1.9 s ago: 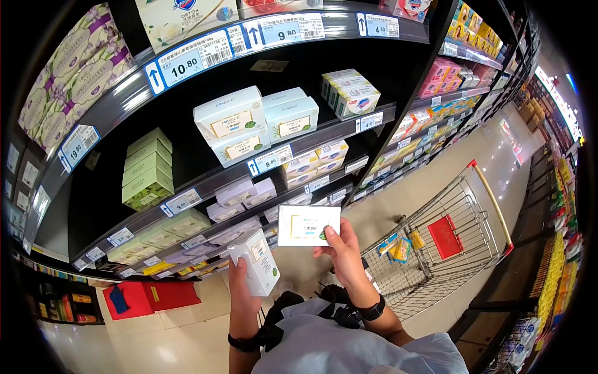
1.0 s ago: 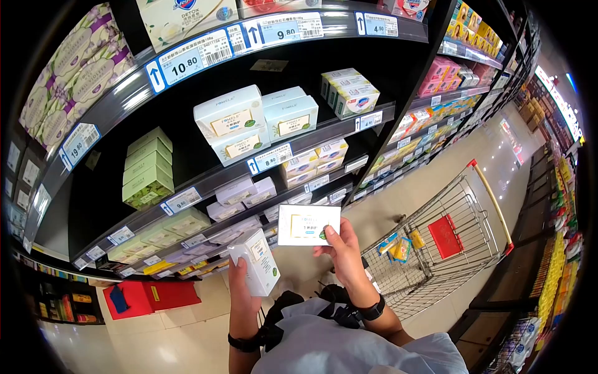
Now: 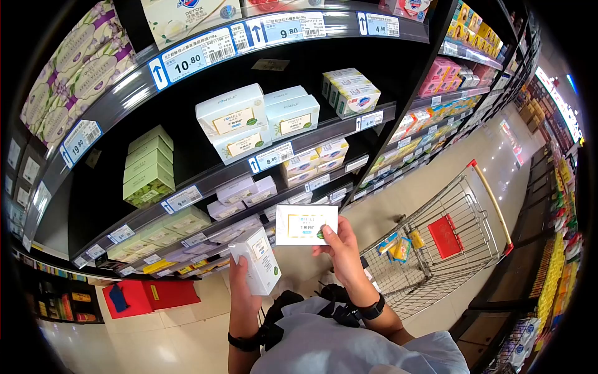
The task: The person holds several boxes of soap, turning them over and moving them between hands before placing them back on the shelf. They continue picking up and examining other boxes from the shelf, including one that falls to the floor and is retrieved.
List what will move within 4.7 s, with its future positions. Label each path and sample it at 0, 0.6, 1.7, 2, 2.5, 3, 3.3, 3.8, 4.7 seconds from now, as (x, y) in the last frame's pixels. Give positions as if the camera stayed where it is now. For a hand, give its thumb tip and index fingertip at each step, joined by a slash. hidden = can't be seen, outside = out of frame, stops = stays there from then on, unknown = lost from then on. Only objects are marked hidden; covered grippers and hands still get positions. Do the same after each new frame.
white soap box with gold label: (308, 225) (308, 225) (308, 223) (309, 223) (328, 212) (301, 209) (299, 211) (299, 219) (314, 230)
left hand: (242, 256)/(246, 239) (242, 254)/(248, 238) (229, 250)/(255, 235) (231, 251)/(253, 238) (227, 249)/(252, 236) (232, 248)/(250, 235) stops

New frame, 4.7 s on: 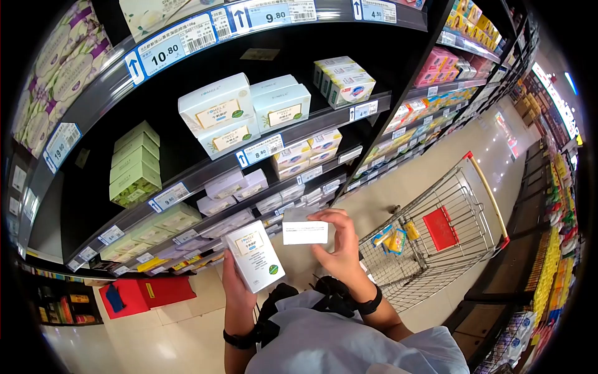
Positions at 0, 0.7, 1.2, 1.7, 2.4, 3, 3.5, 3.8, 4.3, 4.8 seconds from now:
white soap box with gold label: (254, 256) (255, 258) (254, 259) (252, 259) (254, 260) (255, 261) (251, 266) (254, 295) (199, 288) (188, 281)
white soap box with gold label: (306, 227) (298, 233) (293, 221) (295, 215) (299, 211) (300, 212) (303, 215) (281, 244) (224, 243) (212, 243)
right hand: (313, 240)/(323, 216) (319, 241)/(316, 242) (318, 228)/(318, 208) (323, 223)/(310, 215) (325, 223)/(317, 210) (327, 217)/(306, 222) (316, 224)/(286, 238) (287, 238)/(270, 266) (298, 111)/(290, 80) (295, 104)/(288, 77)

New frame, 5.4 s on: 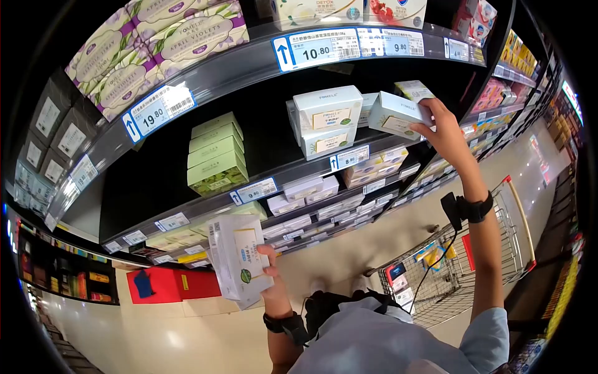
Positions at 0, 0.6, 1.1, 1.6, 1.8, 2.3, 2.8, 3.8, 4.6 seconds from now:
white soap box with gold label: (241, 298) (244, 287) (246, 277) (241, 282) (239, 283) (244, 294) (265, 297) (265, 295) (338, 283)
white soap box with gold label: (240, 255) (253, 240) (262, 237) (259, 239) (260, 240) (256, 248) (293, 253) (292, 254) (355, 245)
pale blue soap box: (399, 116) (404, 146) (439, 147) (425, 151) (413, 151) (393, 152) (396, 128) (375, 114) (377, 119)
left hand: (231, 265)/(236, 239) (241, 258)/(250, 231) (247, 252)/(259, 225) (242, 256)/(254, 230) (245, 254)/(259, 230) (240, 264)/(250, 238) (226, 305)/(257, 250) (225, 299)/(261, 247) (328, 288)/(331, 246)
right hand: (414, 122)/(421, 103) (424, 141)/(423, 138) (438, 149)/(414, 157) (438, 148)/(412, 156) (442, 142)/(422, 144) (418, 141)/(413, 128) (415, 125)/(413, 110) (393, 108)/(385, 99) (361, 231)/(355, 204)

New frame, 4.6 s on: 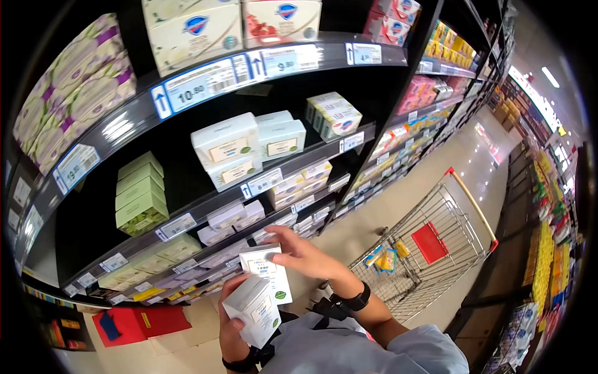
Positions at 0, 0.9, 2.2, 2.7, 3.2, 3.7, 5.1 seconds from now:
white soap box with gold label: (252, 310) (270, 291) (268, 286) (264, 284) (265, 284) (265, 284) (269, 275)
white soap box with gold label: (267, 271) (347, 250) (313, 234) (319, 224) (336, 220) (382, 245) (386, 254)
left hand: (238, 317)/(245, 275) (238, 284)/(270, 266) (253, 281)/(246, 259) (246, 276)/(248, 258) unknown
right hand: (273, 256)/(267, 230) (344, 225)/(319, 226) (339, 234)/(323, 233) (337, 229)/(313, 230) (348, 232)/(323, 228) (364, 232)/(363, 231) (386, 238)/(366, 252)

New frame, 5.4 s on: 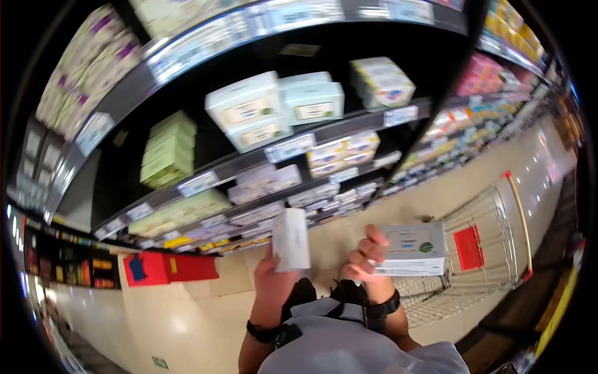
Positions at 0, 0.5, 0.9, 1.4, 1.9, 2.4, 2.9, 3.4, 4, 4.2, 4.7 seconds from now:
white soap box with gold label: (292, 239) (218, 262) (165, 258) (112, 189) (121, 188) (129, 186) (120, 195) (120, 194) (118, 196) (105, 192) (113, 180)
white soap box with gold label: (410, 249) (283, 251) (226, 254) (212, 261) (215, 258) (225, 253) (212, 231) (166, 209) (125, 213) (128, 222) (147, 222)
left hand: (272, 257)/(281, 232) (214, 279)/(209, 259) (164, 273)/(155, 257) (113, 194)/(103, 182) (108, 184)/(112, 185) (120, 202)/(124, 172) (117, 206)/(108, 188) (117, 203)/(111, 185) (112, 203)/(106, 185) (104, 190)/(101, 183) (109, 186)/(108, 172)
right hand: (386, 234)/(385, 242) (274, 231)/(261, 253) (225, 235)/(211, 255) (210, 241)/(198, 257) (215, 239)/(201, 255) (225, 236)/(208, 252) (213, 249)/(203, 232) (173, 229)/(181, 204) (122, 207)/(125, 186) (125, 216)/(127, 196) (146, 217)/(148, 197)

